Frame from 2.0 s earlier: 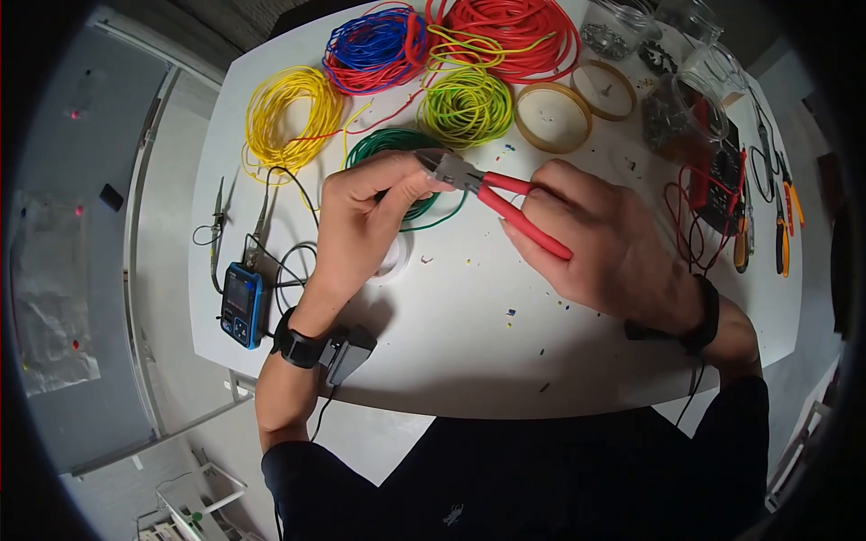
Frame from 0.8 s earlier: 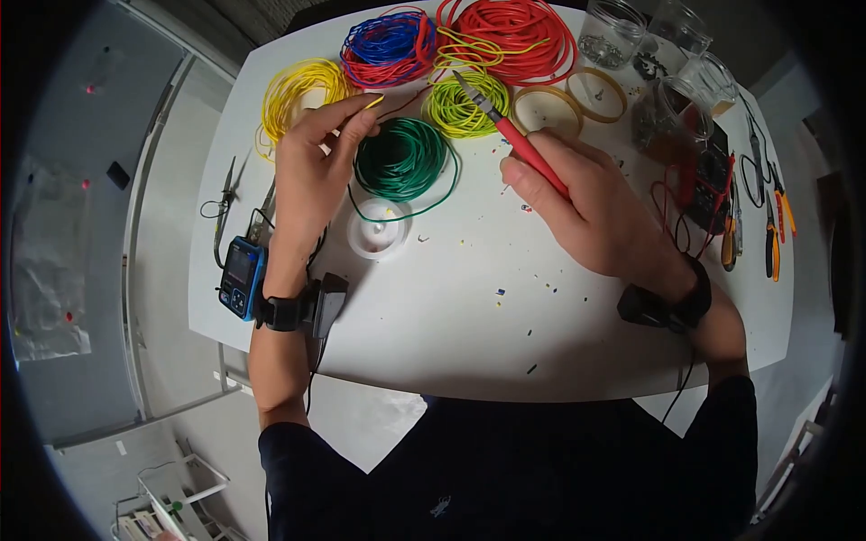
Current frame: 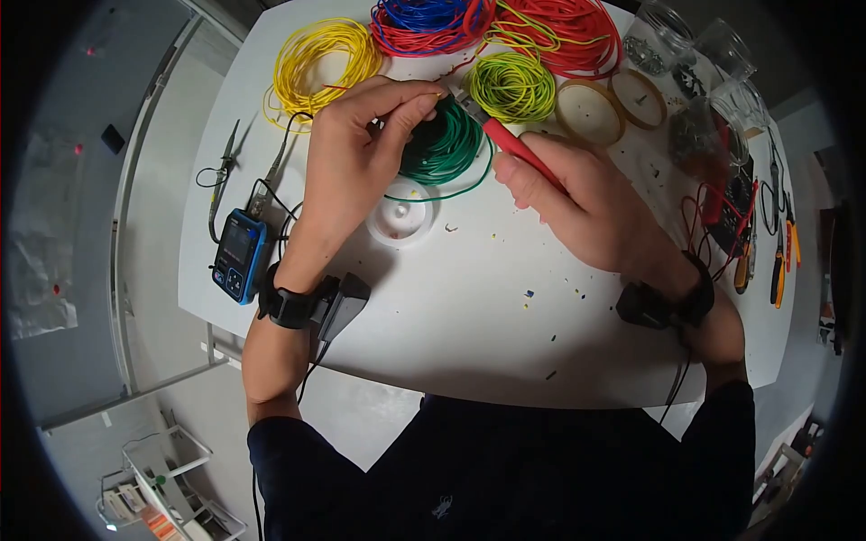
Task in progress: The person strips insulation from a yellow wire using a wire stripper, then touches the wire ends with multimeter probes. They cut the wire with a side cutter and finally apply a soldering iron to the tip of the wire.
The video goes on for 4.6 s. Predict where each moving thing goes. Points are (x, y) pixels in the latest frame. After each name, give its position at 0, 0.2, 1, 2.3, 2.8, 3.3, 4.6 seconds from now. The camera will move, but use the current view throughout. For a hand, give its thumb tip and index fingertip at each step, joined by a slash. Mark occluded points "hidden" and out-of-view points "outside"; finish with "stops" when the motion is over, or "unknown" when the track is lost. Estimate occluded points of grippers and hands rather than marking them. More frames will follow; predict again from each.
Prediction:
red-handled side cutters: (497, 131) (494, 136) (494, 136) (492, 140) (491, 140) (488, 139) (683, 99)
left hand: (431, 106)/(437, 92) (427, 107)/(434, 94) (428, 106)/(435, 95) (429, 104)/(433, 93) (433, 105)/(434, 95) (430, 105)/(435, 97) (625, 54)/(634, 7)
right hand: (504, 171)/(512, 177) (500, 173)/(527, 193) (503, 171)/(519, 185) (500, 170)/(511, 195) (499, 172)/(514, 184) (497, 171)/(504, 174) (686, 114)/(646, 100)

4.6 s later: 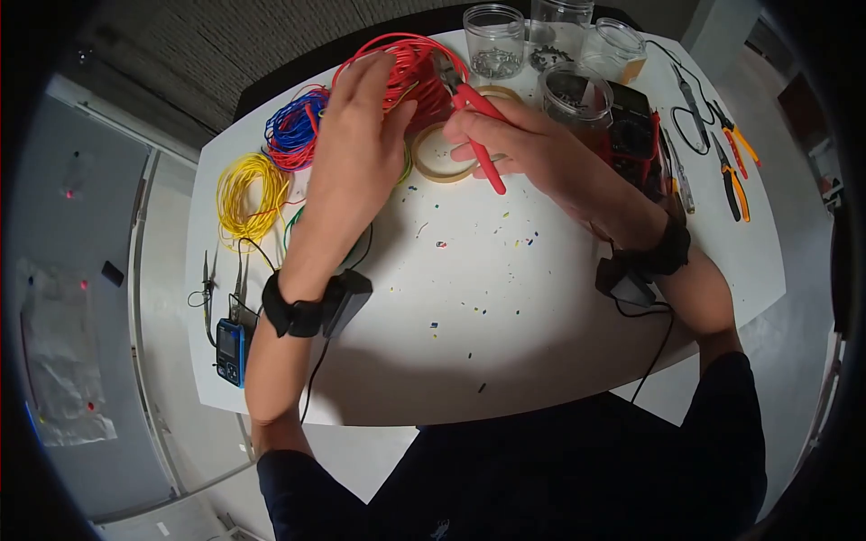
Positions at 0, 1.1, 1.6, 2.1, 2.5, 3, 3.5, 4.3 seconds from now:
red-handled side cutters: (468, 104) (446, 150) (441, 153) stops
left hand: (404, 104)/(393, 60) (394, 141)/(410, 140) (384, 138)/(404, 136) (385, 140)/(401, 140) (384, 140)/(398, 140) (386, 140)/(400, 139) (384, 144)/(401, 142) (387, 144)/(404, 145)
right hand: (461, 121)/(446, 125) (446, 178)/(468, 181) (449, 183)/(469, 183) (452, 184)/(470, 187) (450, 181)/(463, 188) (451, 181)/(471, 190) (449, 176)/(471, 194) (452, 179)/(477, 203)

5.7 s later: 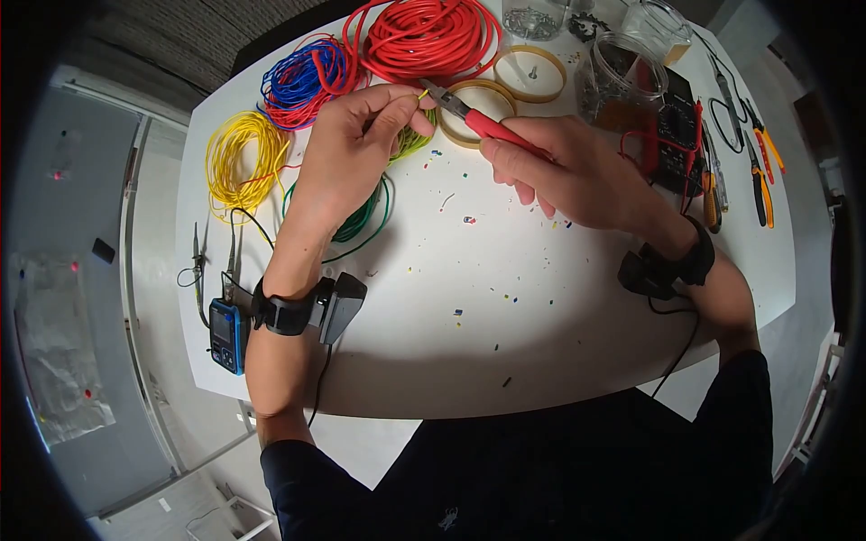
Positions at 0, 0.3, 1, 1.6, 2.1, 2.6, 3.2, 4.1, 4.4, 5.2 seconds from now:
red-handled side cutters: (478, 122) (478, 122) (477, 125) (481, 128) (491, 93) (482, 101) (503, 73) (480, 108) (471, 123) (421, 121)
loosely looped yellow-green wire: (421, 96) (422, 95) (424, 96) (427, 99) (407, 78) (373, 70) stops
left hand: (414, 102)/(430, 105) (413, 103)/(432, 105) (418, 104)/(433, 110) (419, 107)/(435, 112) (399, 92)/(409, 80) (278, 48)/(255, 11) (271, 106)/(271, 75) (234, 92)/(222, 60) (254, 123)/(251, 99) (267, 93)/(284, 81)
right hand: (491, 150)/(511, 178) (493, 153)/(515, 176) (489, 157)/(513, 178) (492, 157)/(519, 178) (500, 117)/(483, 136) (485, 144)/(485, 160) (511, 104)/(474, 119) (491, 157)/(474, 163) (486, 169)/(482, 185) (428, 158)/(429, 181)

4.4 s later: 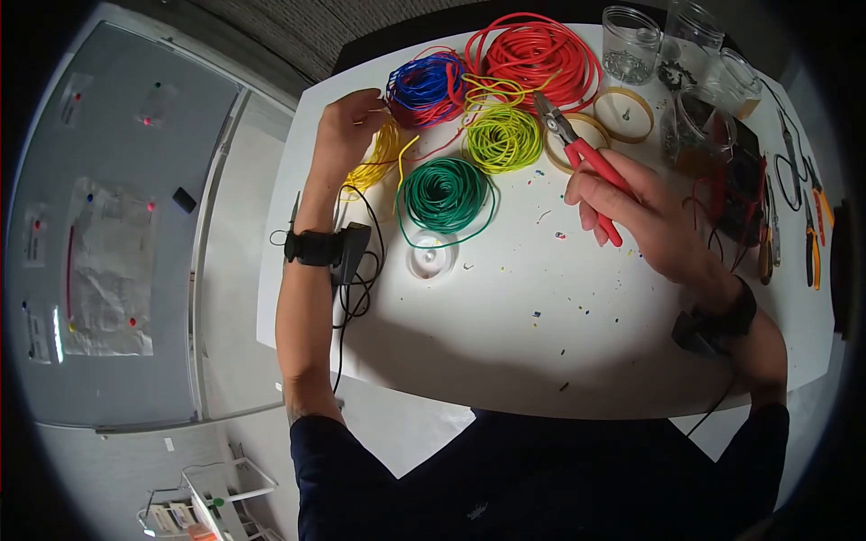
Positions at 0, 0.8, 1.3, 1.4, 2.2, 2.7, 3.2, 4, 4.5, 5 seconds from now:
red-handled side cutters: (578, 151) (542, 143) (472, 132) (474, 134) stops
blue wire: (417, 85) (422, 76) (421, 80) (423, 81) (427, 82) stops
left hand: (378, 114)/(376, 93) (403, 91)/(418, 84) (426, 106)/(437, 96) (428, 107)/(440, 99) (435, 109)/(446, 102) (434, 111)/(443, 99) (437, 111)/(449, 101) (441, 114)/(451, 104) stops
right hand: (585, 190)/(579, 204) (546, 172)/(540, 192) (465, 136)/(469, 161) (471, 138)/(473, 159) (478, 138)/(488, 175) (478, 133)/(484, 168) (478, 139)/(488, 174) (481, 139)/(493, 172) (477, 141)/(485, 172) (479, 142)/(495, 180)

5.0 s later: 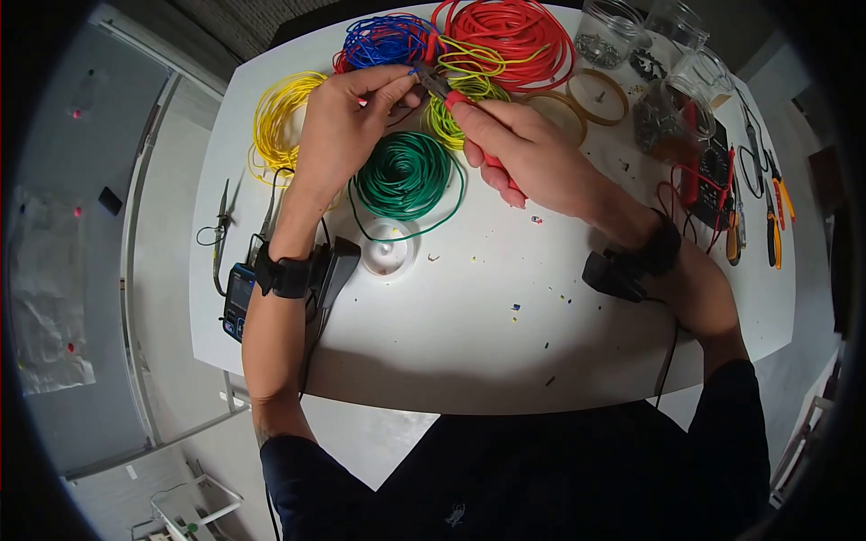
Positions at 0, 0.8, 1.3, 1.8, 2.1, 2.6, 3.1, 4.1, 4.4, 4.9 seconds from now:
red-handled side cutters: (457, 104) (445, 101) (448, 97) (444, 101) (452, 102) (443, 113) (438, 120) stops
blue wire: (394, 49) (376, 47) stops
thin red wire: hidden (340, 134) (311, 146) (334, 81) (384, 62) (386, 87) (369, 96) (380, 98) stops
left hand: (409, 82)/(417, 73) (323, 53)/(313, 34) (295, 155)/(301, 131) (331, 94)/(334, 86) (363, 77)/(374, 66) (377, 95)/(389, 81) (374, 106)/(385, 88) stops
right hand: (460, 112)/(473, 157) (463, 99)/(440, 144) (460, 107)/(435, 141) (454, 124)/(436, 140) (456, 123)/(449, 148) (454, 140)/(438, 147) (448, 141)/(454, 174) (445, 129)/(464, 184) (446, 134)/(448, 170) (440, 154)/(447, 173)

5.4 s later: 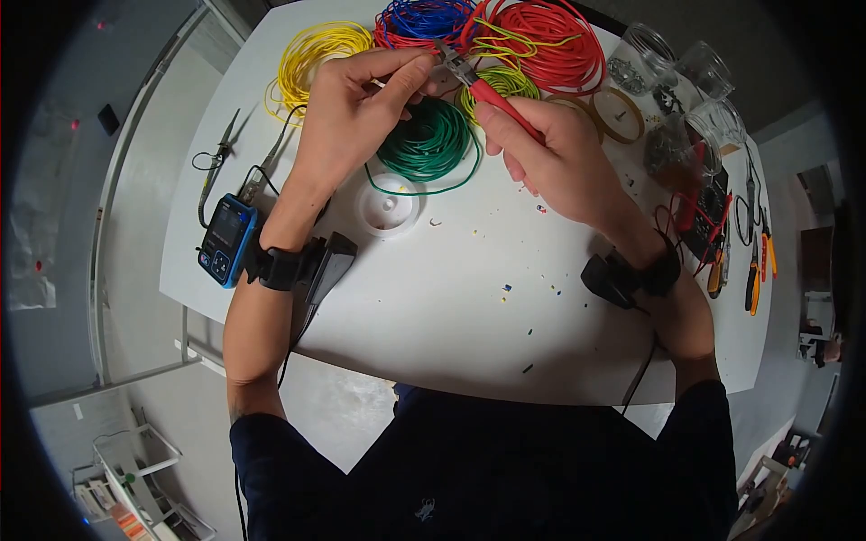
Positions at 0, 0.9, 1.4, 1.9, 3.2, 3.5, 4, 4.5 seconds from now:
red-handled side cutters: (482, 92) (482, 95) (488, 75) (487, 76) (515, 65) (633, 167) (722, 309) (744, 315)
thin red wire: (437, 54) (417, 55) (405, 56) (384, 89) stops
right hand: (481, 119)/(500, 149) (486, 115)/(509, 156) (494, 96)/(473, 107) (497, 97)/(473, 104) (515, 87)/(498, 110) (528, 184)/(548, 185) (705, 335)/(710, 305) (734, 324)/(742, 316)

